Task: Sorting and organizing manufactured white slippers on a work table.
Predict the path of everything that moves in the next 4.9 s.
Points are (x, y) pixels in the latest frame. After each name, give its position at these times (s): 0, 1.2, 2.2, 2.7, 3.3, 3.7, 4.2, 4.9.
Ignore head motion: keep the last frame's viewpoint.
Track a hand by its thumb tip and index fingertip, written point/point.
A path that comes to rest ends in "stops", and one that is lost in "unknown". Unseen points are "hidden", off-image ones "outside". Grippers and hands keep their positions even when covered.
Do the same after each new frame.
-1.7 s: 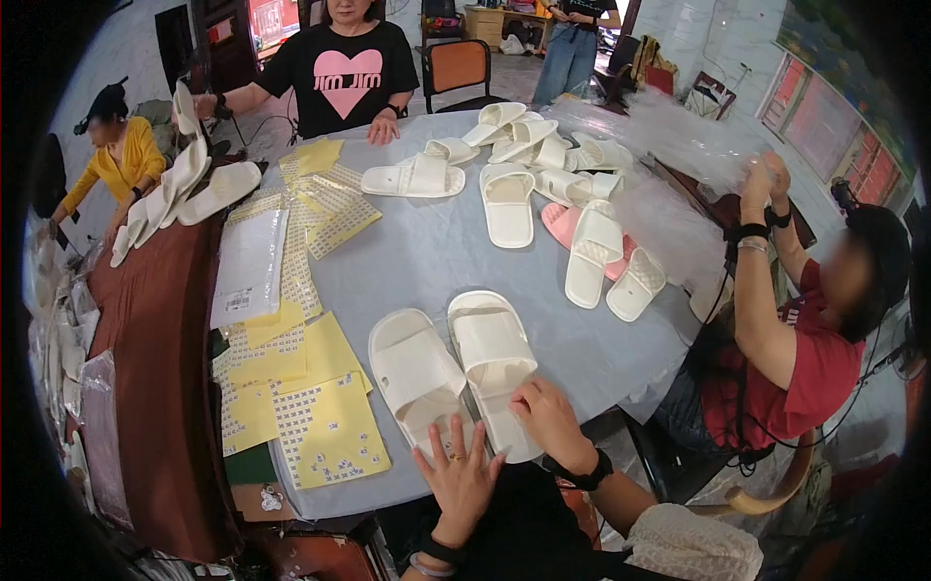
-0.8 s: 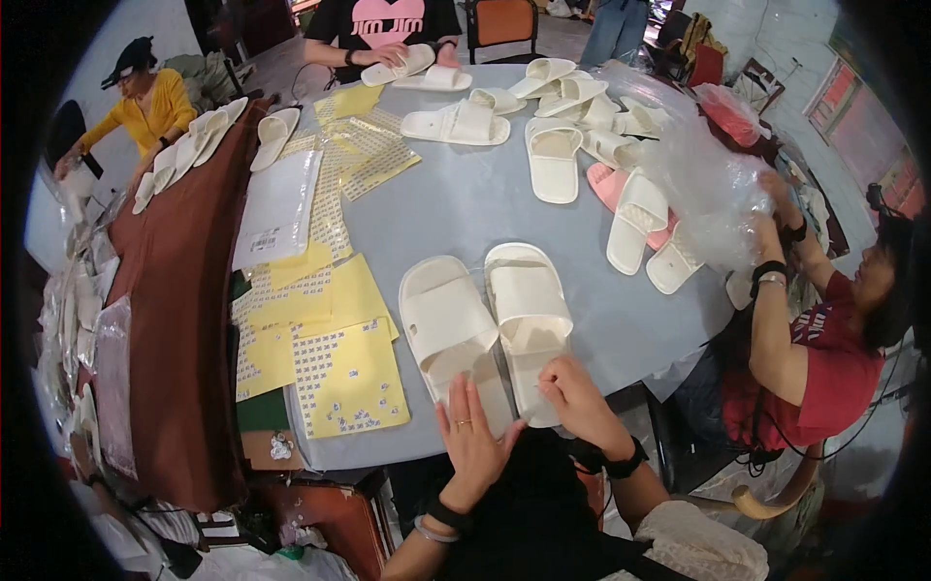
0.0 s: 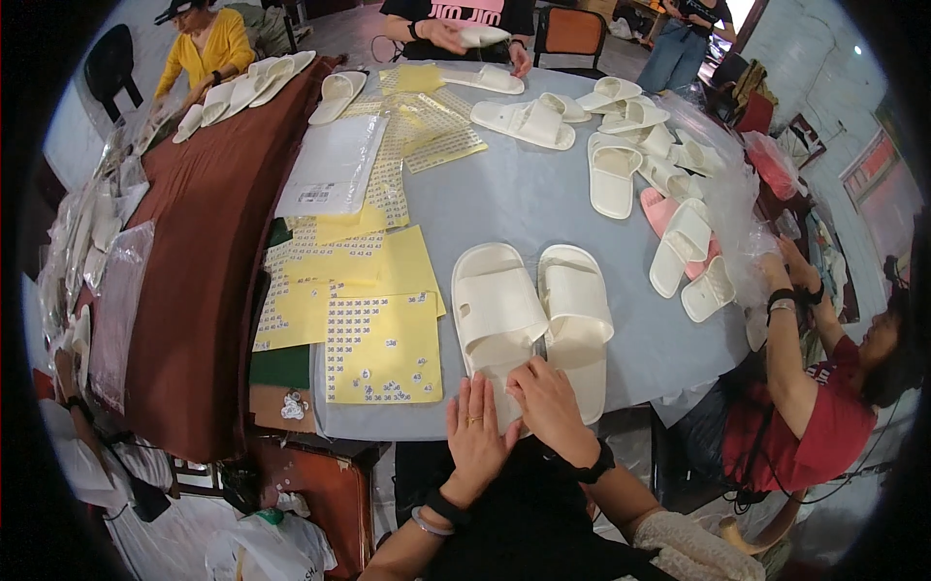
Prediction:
left hand: (515, 421)/(485, 382) (514, 424)/(510, 417) (294, 413)/(272, 416) (311, 408)/(295, 404) (367, 379)/(356, 364) (330, 383)/(322, 372) (339, 371)/(333, 369) (337, 367)/(329, 366)
right hand: (511, 390)/(516, 384) (526, 418)/(531, 412) (518, 416)/(523, 412) (515, 417)/(520, 413) (511, 423)/(517, 415) stops

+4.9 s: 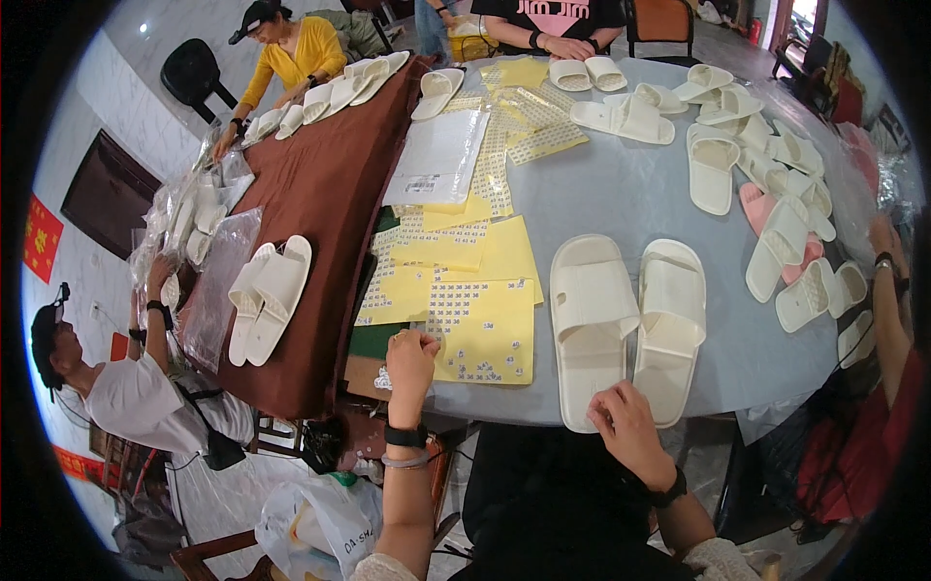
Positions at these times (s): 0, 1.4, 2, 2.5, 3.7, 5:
left hand: (434, 346)/(427, 344) (430, 346)/(422, 343) (435, 344)/(417, 332) (438, 352)/(418, 330) (384, 309)/(370, 316) (503, 320)/(495, 318)

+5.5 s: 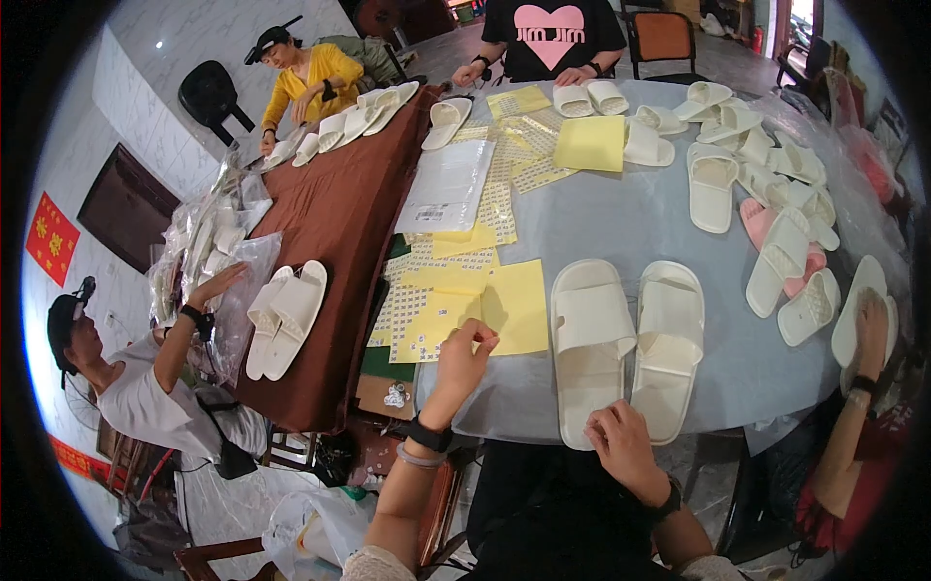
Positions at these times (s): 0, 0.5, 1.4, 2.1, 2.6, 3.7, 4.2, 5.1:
left hand: (495, 340)/(486, 337) (393, 398)/(386, 399) (468, 267)/(463, 265) (468, 266)/(461, 265) (469, 265)/(463, 263) (608, 426)/(599, 410) (616, 430)/(611, 413) (630, 444)/(653, 415)
right hand: (590, 433)/(595, 425) (593, 430)/(599, 423) (592, 431)/(596, 423) (591, 433)/(595, 425) (591, 430)/(596, 423) (632, 434)/(637, 422) (639, 422)/(643, 416) (673, 366)/(681, 360)

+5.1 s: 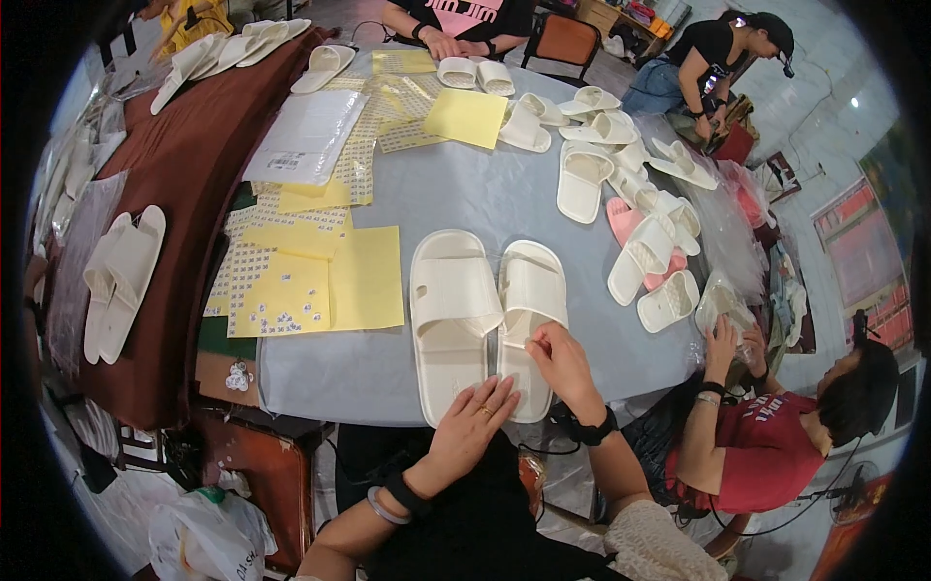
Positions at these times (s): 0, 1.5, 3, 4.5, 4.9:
white slipper with ribbed insole: (454, 320) (589, 289) (670, 250) stops
white slipper with ribbed insole: (532, 320) (617, 258) (699, 282) stops
white slipper with quilted insole: (105, 280) (109, 292) (463, 334) (467, 344) (468, 340)
white slipper with quilted insole: (132, 277) (158, 265) (532, 342) (539, 348) (541, 343)
left hand: (495, 423)/(517, 393) (148, 272)/(135, 271) (496, 372)/(493, 340) (477, 450)/(487, 412) (477, 447)/(489, 409)
right hand: (532, 345)/(540, 339) (619, 279)/(628, 263) (549, 353)/(570, 317) (555, 407)/(560, 403) (559, 404)/(562, 400)

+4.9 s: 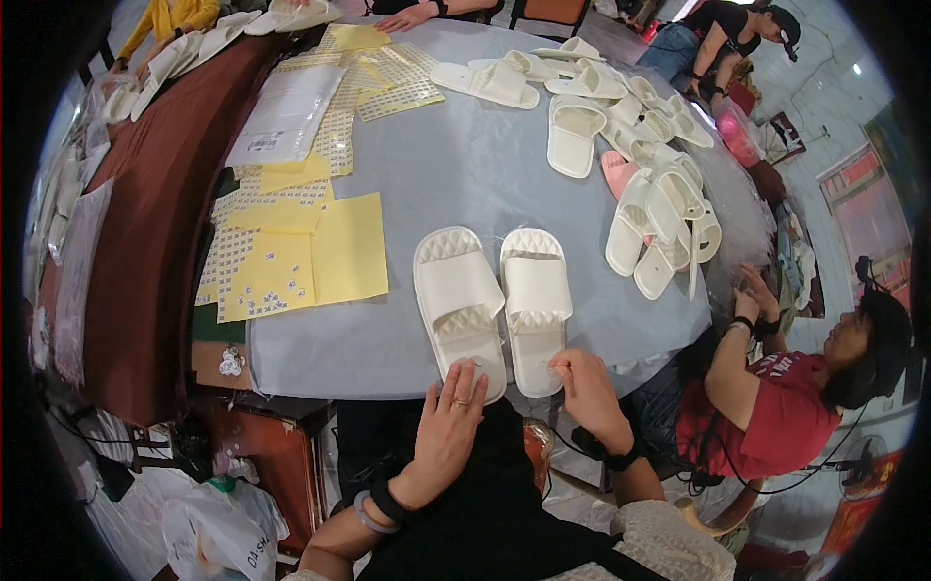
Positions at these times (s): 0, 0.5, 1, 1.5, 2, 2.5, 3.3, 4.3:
left hand: (474, 418)/(484, 378) (475, 419)/(485, 381) (475, 417)/(484, 380) (466, 401)/(479, 368) (467, 403)/(474, 368) (467, 404)/(476, 369) (484, 408)/(483, 361) (507, 422)/(531, 384)
right hand: (558, 370)/(561, 366) (551, 363)/(555, 358) (489, 366)/(493, 361) (504, 369)/(510, 362) (487, 367)/(491, 360) (488, 362)/(492, 356) (573, 343)/(577, 340) (547, 367)/(550, 362)

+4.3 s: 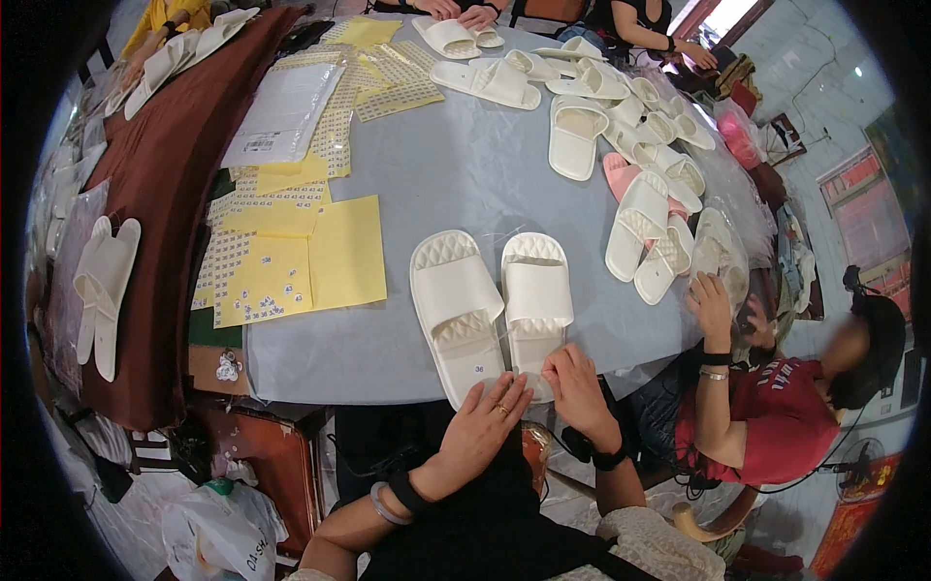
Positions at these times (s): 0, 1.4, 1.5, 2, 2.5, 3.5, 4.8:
white slipper with quilted insole: (458, 311) (458, 311) (458, 311) (458, 311) (458, 314) (611, 161) (611, 161)
white slipper with quilted insole: (535, 308) (538, 311) (538, 311) (538, 311) (531, 304) (671, 171) (671, 171)
left hand: (506, 427)/(529, 389) (483, 419)/(486, 405) (474, 417)/(477, 402) (346, 395)/(344, 392) (264, 376)/(263, 367) (211, 373)/(208, 364) (206, 364)/(209, 363)
right hand: (546, 373)/(549, 368) (503, 420)/(489, 408) (500, 424)/(484, 407) (531, 396)/(518, 383) (483, 355)/(481, 321) (468, 333)/(457, 326) (453, 345)/(450, 335)

